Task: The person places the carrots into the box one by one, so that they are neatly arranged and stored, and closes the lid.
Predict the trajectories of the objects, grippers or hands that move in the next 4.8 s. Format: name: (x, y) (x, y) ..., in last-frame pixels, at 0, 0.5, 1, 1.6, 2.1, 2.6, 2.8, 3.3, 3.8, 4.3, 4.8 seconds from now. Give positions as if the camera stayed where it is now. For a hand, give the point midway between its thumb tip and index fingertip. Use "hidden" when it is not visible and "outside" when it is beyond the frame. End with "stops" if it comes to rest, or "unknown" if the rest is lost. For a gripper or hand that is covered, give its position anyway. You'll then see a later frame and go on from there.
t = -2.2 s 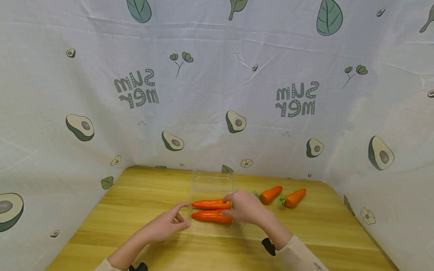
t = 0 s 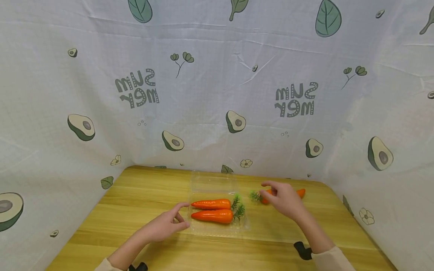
light orange carrot: (300, 194) (300, 194) (300, 194) (300, 194) (300, 194) (300, 194) (300, 194) (290, 193) (291, 192) (292, 192) (286, 189)
right hand: (267, 191) (277, 188) (287, 186) (297, 188) (302, 191) (303, 192) (303, 192) (305, 194) (304, 196) stops

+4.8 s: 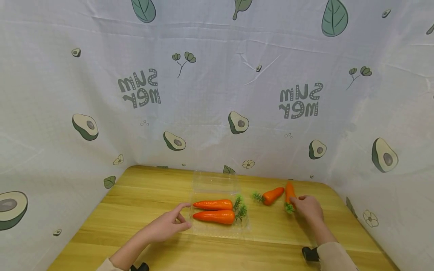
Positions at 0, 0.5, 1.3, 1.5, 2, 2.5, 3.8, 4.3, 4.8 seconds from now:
right hand: (305, 200) (302, 202) (306, 208) (307, 210) (304, 209) (303, 213) (306, 213) (310, 214) (313, 213)

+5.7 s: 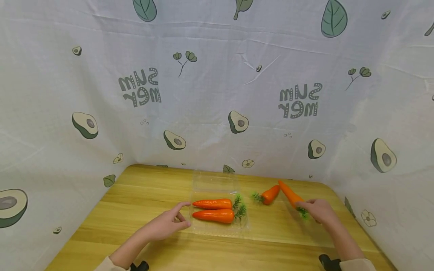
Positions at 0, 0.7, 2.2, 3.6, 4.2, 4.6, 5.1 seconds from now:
light orange carrot: (292, 196) (286, 193) (271, 192) (253, 199) (246, 204) (241, 208) (237, 210)
right hand: (308, 208) (303, 204) (291, 202) (274, 210) (268, 214) (265, 216) (261, 218)

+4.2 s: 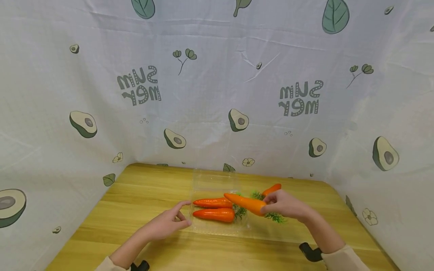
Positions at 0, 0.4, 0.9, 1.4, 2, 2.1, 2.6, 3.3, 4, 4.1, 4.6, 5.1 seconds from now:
light orange carrot: (247, 203) (242, 207) (238, 210) (232, 213) (228, 215) (227, 216) (225, 218) (221, 221) (220, 221) stops
right hand: (269, 213) (266, 215) (262, 217) (258, 219) (254, 220) (253, 220) (250, 222) (248, 223) (246, 220) (246, 221) (245, 223) (242, 225)

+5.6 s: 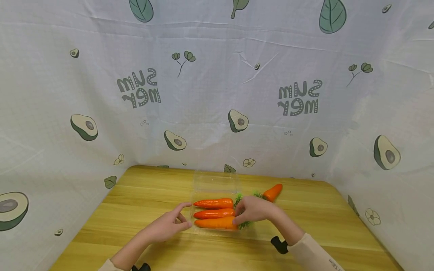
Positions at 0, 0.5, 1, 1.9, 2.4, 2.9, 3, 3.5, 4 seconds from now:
right hand: (242, 224) (242, 227) (242, 228) (243, 227) (240, 216) (244, 207) (245, 204) (252, 195) (258, 189)

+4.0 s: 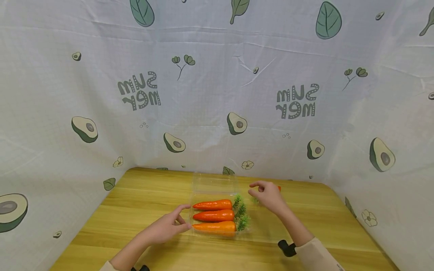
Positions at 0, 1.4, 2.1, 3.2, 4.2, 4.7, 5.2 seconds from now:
dark orange carrot: (279, 188) (279, 188) (269, 194) (269, 192) stops
right hand: (256, 190) (275, 188) (281, 194) (280, 201) (280, 202) (280, 196) (279, 196)

